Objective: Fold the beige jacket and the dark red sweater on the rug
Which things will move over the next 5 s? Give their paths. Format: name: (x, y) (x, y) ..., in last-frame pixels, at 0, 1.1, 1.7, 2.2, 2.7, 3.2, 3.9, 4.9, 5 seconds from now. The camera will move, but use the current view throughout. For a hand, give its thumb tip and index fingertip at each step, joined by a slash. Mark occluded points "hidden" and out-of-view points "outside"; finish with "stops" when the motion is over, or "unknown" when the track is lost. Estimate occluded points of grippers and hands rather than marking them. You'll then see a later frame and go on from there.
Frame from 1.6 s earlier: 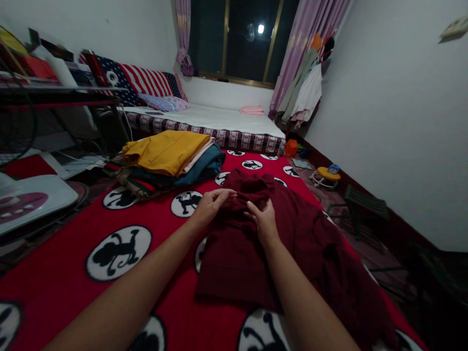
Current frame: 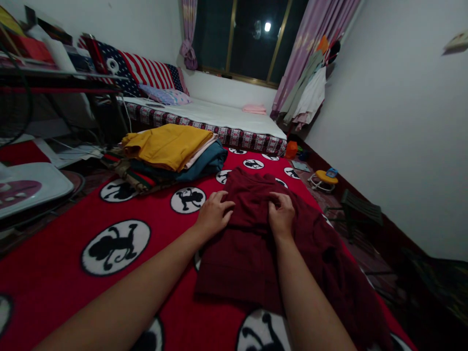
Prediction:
dark red sweater: (262, 237) (259, 234) (257, 233) (260, 235) (265, 235) (267, 238) (253, 232) (248, 231) (248, 230)
left hand: (231, 211)/(235, 206) (240, 219)/(242, 208) (232, 207)/(238, 203) (232, 210)/(237, 203) (232, 210)/(236, 204) (232, 207)/(236, 204) (240, 216)/(245, 202) (231, 182)/(228, 181) (229, 178)/(226, 178)
right hand: (272, 202)/(269, 195) (257, 197)/(260, 194) (244, 210)/(241, 197) (264, 231)/(260, 223) (359, 297)/(371, 305) (389, 194)/(371, 197) (283, 309)/(283, 268) (282, 282)/(276, 277) (283, 282)/(278, 278)

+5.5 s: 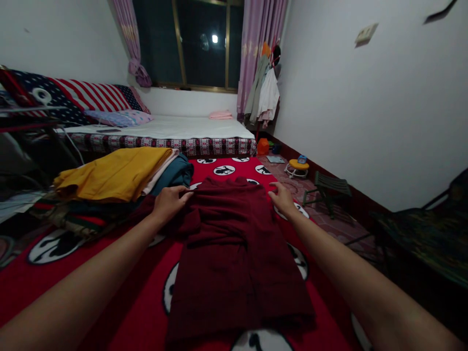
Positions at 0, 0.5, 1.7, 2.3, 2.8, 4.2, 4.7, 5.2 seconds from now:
dark red sweater: (230, 244) (226, 242) (227, 234) (226, 233) (224, 235) (214, 245) (221, 243) (222, 245)
left hand: (192, 193)/(191, 193) (184, 191)/(182, 191) (249, 251)/(260, 256) (237, 245)/(247, 247) (242, 256)/(245, 258) (193, 200)/(203, 179) (203, 240)/(204, 224) (196, 207)/(202, 205)
right hand: (270, 192)/(268, 184) (254, 182)/(253, 180) (310, 324)/(289, 270) (295, 293)/(281, 252) (261, 287)/(255, 273) (241, 230)/(248, 207) (241, 230)/(253, 204) (242, 212)/(236, 209)

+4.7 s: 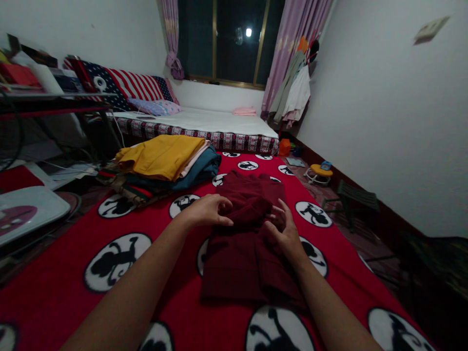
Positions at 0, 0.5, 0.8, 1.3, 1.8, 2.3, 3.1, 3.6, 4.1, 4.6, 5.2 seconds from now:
left hand: (232, 223)/(232, 210) (231, 193)/(236, 192) (238, 236)/(229, 238) (227, 208)/(228, 201) (226, 205)/(231, 206) (231, 209)/(238, 200) (233, 209)/(236, 211) (231, 212)/(232, 211) (232, 198)/(233, 200) (232, 183)/(231, 172) (236, 221)/(233, 224)
right hand: (266, 221)/(278, 199) (270, 205)/(264, 201) (298, 205)/(293, 201) (277, 206)/(277, 199) (281, 197)/(282, 199) (286, 198)/(287, 200) (244, 185)/(243, 184) (251, 189)/(250, 184) (244, 212)/(240, 211) (238, 220)/(232, 215) (277, 203)/(276, 194)

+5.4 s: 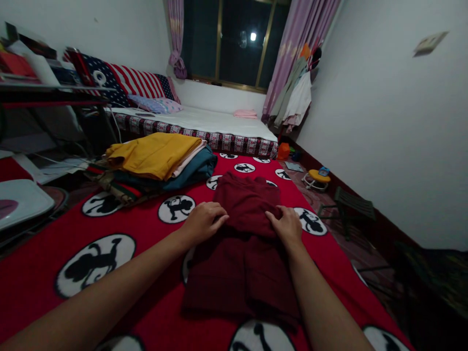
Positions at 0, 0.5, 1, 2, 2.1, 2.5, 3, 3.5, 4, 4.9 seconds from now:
dark red sweater: (244, 237) (245, 238) (242, 234) (245, 236) (246, 237) (247, 235) (246, 235) (246, 237) (246, 237) (249, 210)
left hand: (228, 216)/(227, 219) (236, 190)/(239, 188) (242, 214)/(245, 195) (259, 267)/(263, 268) (251, 271)/(260, 276) (195, 244)/(212, 253) (189, 255)/(192, 267) (204, 247)/(201, 253) (195, 250)/(202, 259) unknown
right hand: (268, 211)/(277, 206) (277, 208)/(278, 206) (254, 217)/(255, 203) (293, 298)/(276, 292) (300, 302)/(285, 306) (306, 273)/(285, 264) (298, 272)/(285, 274) (261, 300)/(248, 298) (302, 281)/(280, 273) (279, 201)/(280, 198)

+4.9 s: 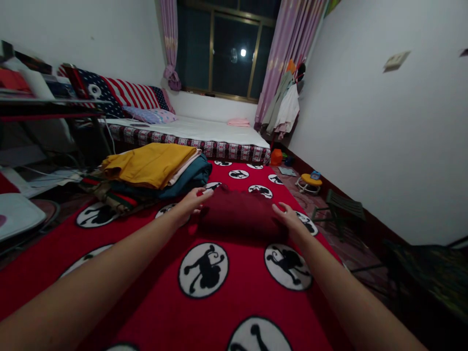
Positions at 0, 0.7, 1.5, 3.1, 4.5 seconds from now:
dark red sweater: (244, 214) (241, 229) (239, 227) (254, 221) (253, 221)
right hand: (272, 203)/(272, 201) (248, 236)/(242, 219) (257, 209)/(266, 200) (297, 218)/(298, 220) (260, 196)/(257, 192)

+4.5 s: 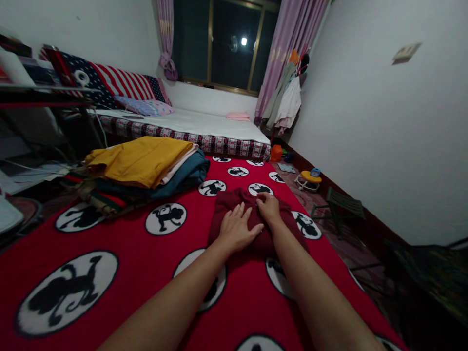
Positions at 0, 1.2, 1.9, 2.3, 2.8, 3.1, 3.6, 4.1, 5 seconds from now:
left hand: (263, 225)/(251, 209) (242, 204)/(239, 196) (245, 205)/(247, 197) (245, 197)/(242, 189) (236, 212)/(235, 199) (231, 219)/(233, 206) stops
right hand: (261, 197)/(257, 193) (258, 200)/(258, 199) (260, 199)/(260, 199) (259, 198)/(259, 200) (261, 192)/(259, 199) (269, 200)/(268, 198) (287, 204)/(288, 205) (272, 204)/(269, 196) (263, 218)/(261, 207)

